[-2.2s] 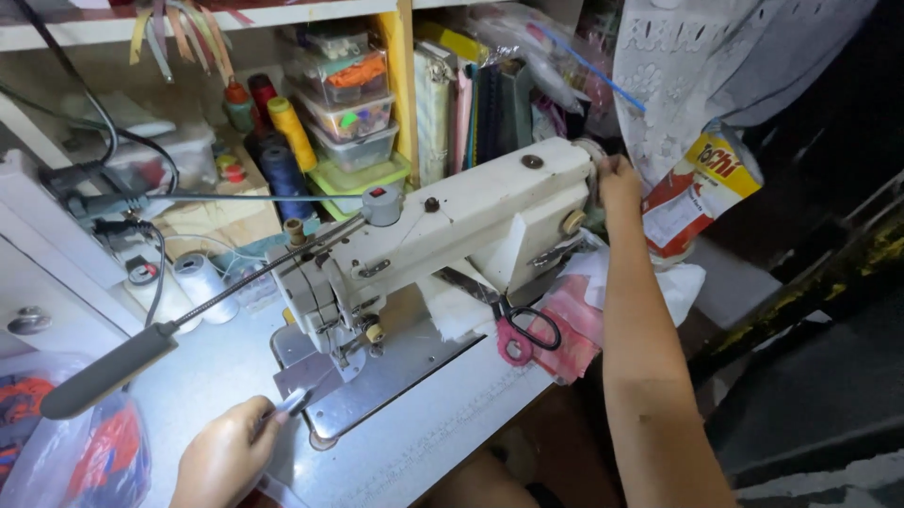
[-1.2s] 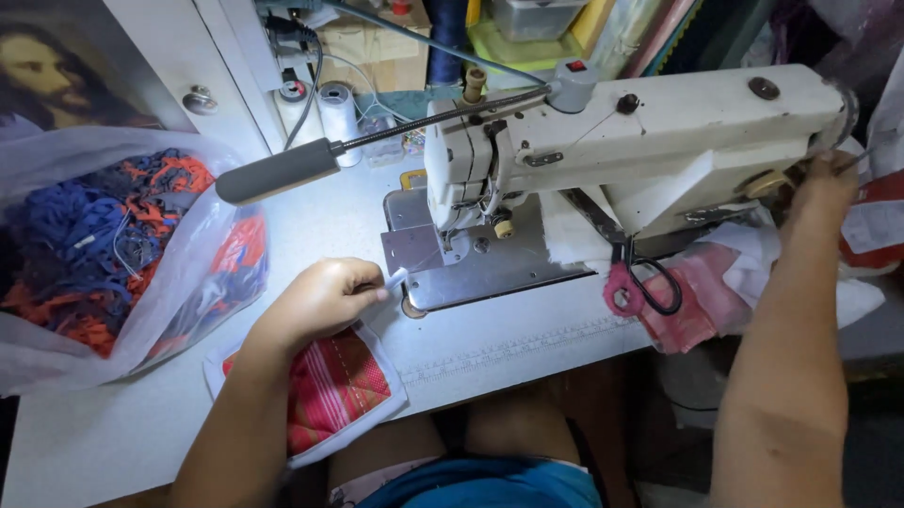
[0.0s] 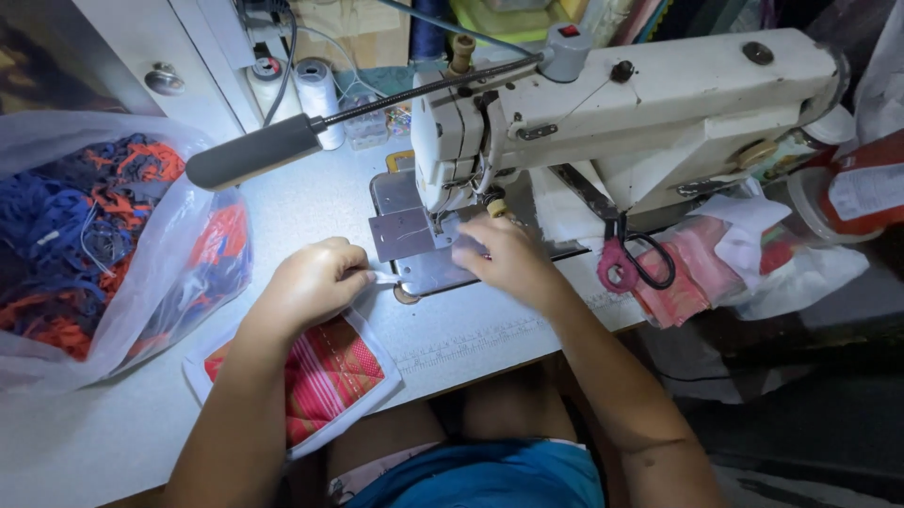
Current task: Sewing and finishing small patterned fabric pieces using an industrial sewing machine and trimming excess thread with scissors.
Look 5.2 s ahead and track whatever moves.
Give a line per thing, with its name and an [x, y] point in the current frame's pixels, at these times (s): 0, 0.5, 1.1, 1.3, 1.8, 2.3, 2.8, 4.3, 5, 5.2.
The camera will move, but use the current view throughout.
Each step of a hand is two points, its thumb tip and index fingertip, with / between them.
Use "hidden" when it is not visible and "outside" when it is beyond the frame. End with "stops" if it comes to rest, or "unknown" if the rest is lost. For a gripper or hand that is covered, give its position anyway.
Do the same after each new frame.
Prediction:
red patterned quilted fabric square with white binding: [311, 374] [314, 368] [313, 367] [314, 367] [311, 365] [308, 368] [308, 365] [322, 335] [328, 348] [332, 341]
small red thread snips: [511, 222] [514, 256] [490, 258] [481, 259] [514, 268] stops
left hand: [365, 278]/[366, 277] [371, 248]/[374, 245] [370, 245]/[371, 247] [370, 248]/[373, 248] [364, 239]/[361, 240] [366, 241]/[364, 242] [364, 244]/[364, 242] [421, 247]/[434, 239] [406, 253]/[414, 243] [416, 263]/[427, 262]
right hand: [461, 256]/[457, 230] [441, 226]/[447, 228] [444, 238]/[450, 244] [451, 257]/[456, 259] [418, 246]/[420, 215] [489, 226]/[501, 214] [480, 235]/[473, 232] [476, 227]/[460, 222] [588, 254]/[590, 236] [618, 270]/[623, 241]

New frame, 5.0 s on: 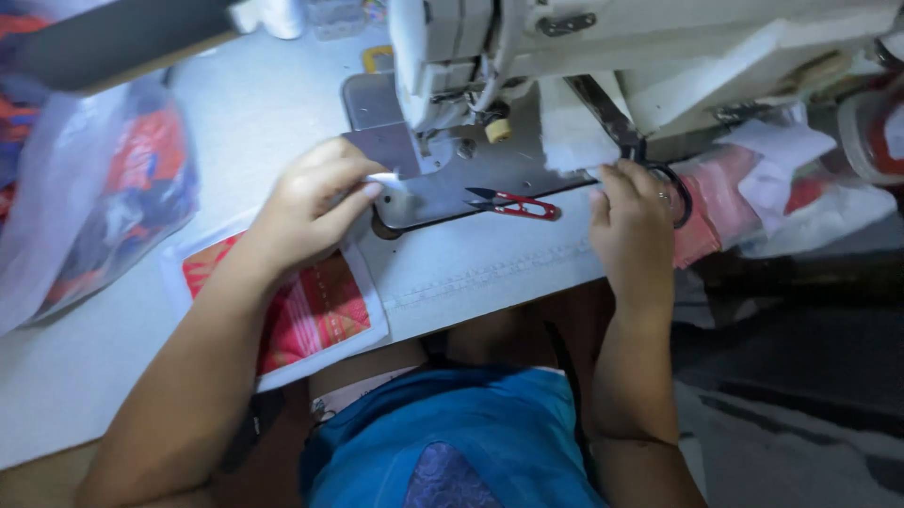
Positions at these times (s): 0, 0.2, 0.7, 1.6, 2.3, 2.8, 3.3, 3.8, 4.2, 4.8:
red patterned quilted fabric square with white binding: [290, 299] [292, 294] [281, 299] [294, 305] [296, 307] [301, 313] [304, 314] [296, 300] stops
large scissors with pink and black handles: [634, 155] [628, 159] [632, 154] [477, 322] [468, 322] [531, 282] [623, 143] [622, 162] stops
left hand: [382, 185]/[393, 172] [394, 200]/[408, 197] [403, 216]/[392, 211] [411, 217]/[405, 232] [408, 217]/[401, 235] [400, 202]/[402, 214] [371, 213]/[391, 218] [347, 179]/[355, 178] stops
right hand: [600, 187]/[604, 165] [629, 205]/[640, 172] [639, 197]/[661, 202] [465, 402]/[489, 375] [456, 388]/[485, 381] [502, 341]/[535, 344] [600, 195]/[629, 170] [372, 279]/[416, 201] [464, 250]/[475, 202] [391, 364]/[391, 306]

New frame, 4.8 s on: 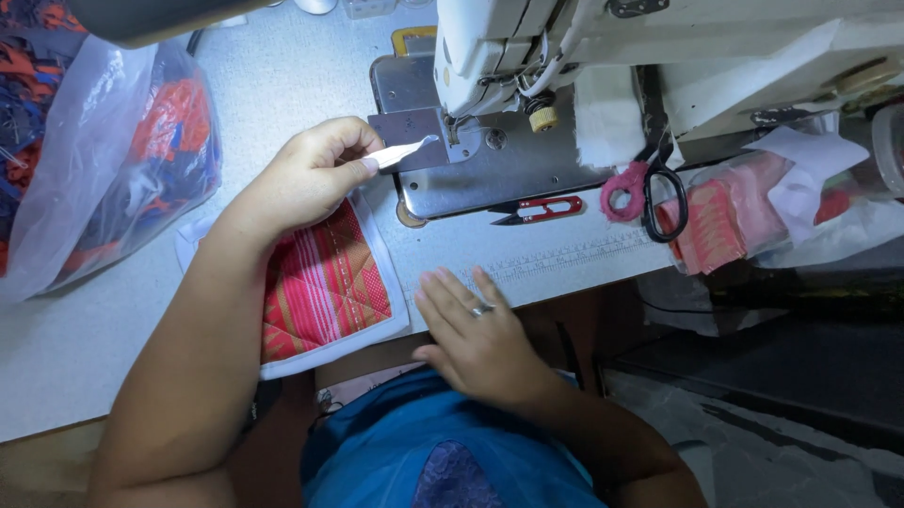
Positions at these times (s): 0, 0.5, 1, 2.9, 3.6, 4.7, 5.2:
red patterned quilted fabric square with white binding: [314, 288] [319, 288] [339, 252] [310, 279] [325, 291] stops
left hand: [373, 158]/[380, 163] [367, 180]/[377, 163] [352, 182]/[356, 162] [340, 172]/[352, 156] [374, 187]/[376, 182] [419, 172]/[421, 168] [423, 179]/[429, 182]
right hand: [411, 356]/[414, 297] [586, 280]/[571, 272] outside [467, 329]/[467, 293] [490, 369]/[470, 344] [442, 156]/[432, 146] [445, 169]/[444, 167]

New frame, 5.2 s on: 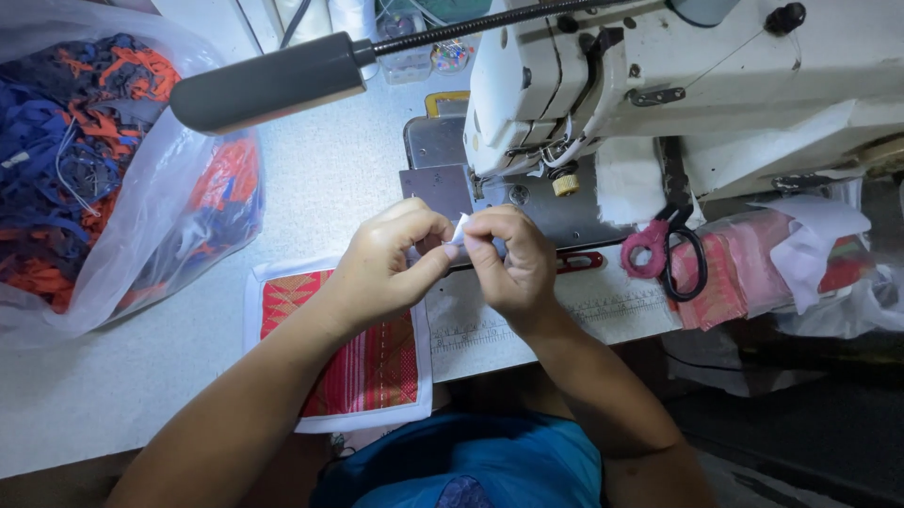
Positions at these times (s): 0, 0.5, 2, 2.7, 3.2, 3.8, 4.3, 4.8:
red patterned quilted fabric square with white binding: [350, 343] [350, 345] [387, 335] [395, 335] [395, 334] [397, 335] [392, 336] [390, 333]
left hand: [449, 239]/[454, 242] [449, 236]/[461, 238] [445, 256]/[433, 267] [448, 252]/[447, 248] [446, 258]/[437, 241] [446, 248]/[441, 242] [436, 243]/[431, 241] [430, 237]/[429, 236]
right hand: [470, 231]/[469, 230] [465, 232]/[461, 222] [466, 256]/[458, 261] [463, 242]/[468, 239] [451, 236]/[448, 229] [459, 230]/[454, 225] [466, 232]/[463, 223] [469, 237]/[471, 207]

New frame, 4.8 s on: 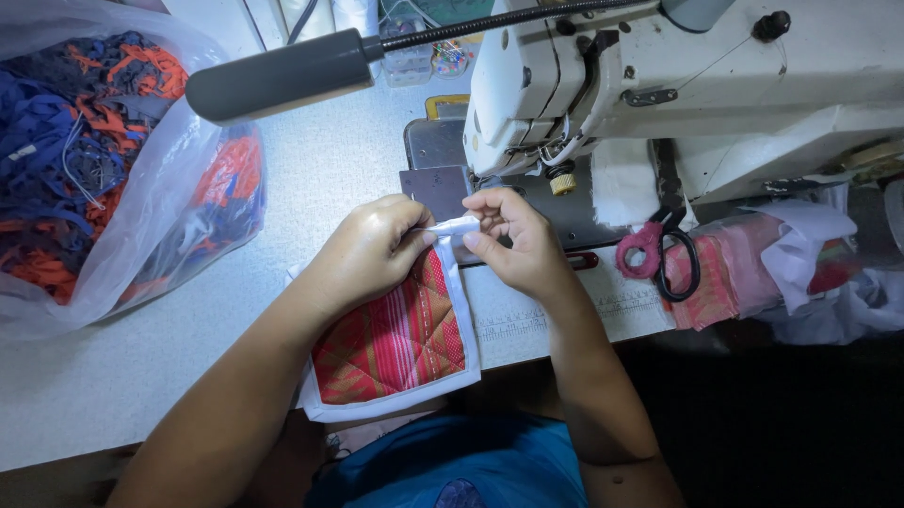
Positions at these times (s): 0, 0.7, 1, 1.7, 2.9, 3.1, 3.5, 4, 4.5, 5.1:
red patterned quilted fabric square with white binding: [388, 327] [389, 324] [391, 325] [395, 336] [397, 345] [400, 350] [407, 354] [429, 358] [433, 351] [418, 352]
left hand: [429, 234]/[427, 232] [434, 238]/[436, 228] [439, 237]/[439, 230] [428, 232]/[436, 225] [414, 241]/[419, 234] [418, 249]/[421, 237] [430, 251]/[437, 225] [425, 253]/[442, 210] [430, 255]/[448, 209] [431, 258]/[438, 210]
right hand: [467, 234]/[469, 204] [458, 239]/[465, 236] [457, 239]/[458, 242] [451, 246]/[449, 249] [450, 252]/[453, 257] [447, 258]/[456, 259] [441, 258]/[451, 257] [440, 254]/[449, 253] [447, 247]/[456, 248] [461, 243]/[462, 233]

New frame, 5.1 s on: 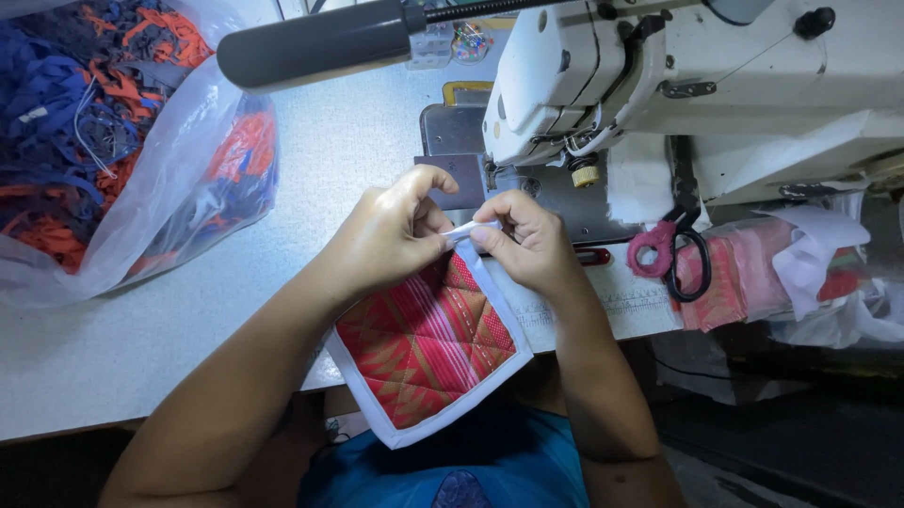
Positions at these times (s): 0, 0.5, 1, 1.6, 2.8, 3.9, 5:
red patterned quilted fabric square with white binding: [427, 336] [409, 326] [410, 322] [415, 322] [450, 296] [445, 293] [450, 269]
left hand: [444, 242]/[454, 194] [439, 230]/[445, 191] [443, 233]/[447, 196] [459, 238]/[462, 204] [492, 218]/[491, 176] [465, 210]/[475, 189] [469, 223]/[482, 195]
right hand: [474, 229]/[476, 219] [485, 230]/[482, 208] [485, 222]/[484, 229] [476, 229]/[476, 232] [540, 196]/[516, 191] [504, 209]/[501, 209] [522, 209]/[507, 199]

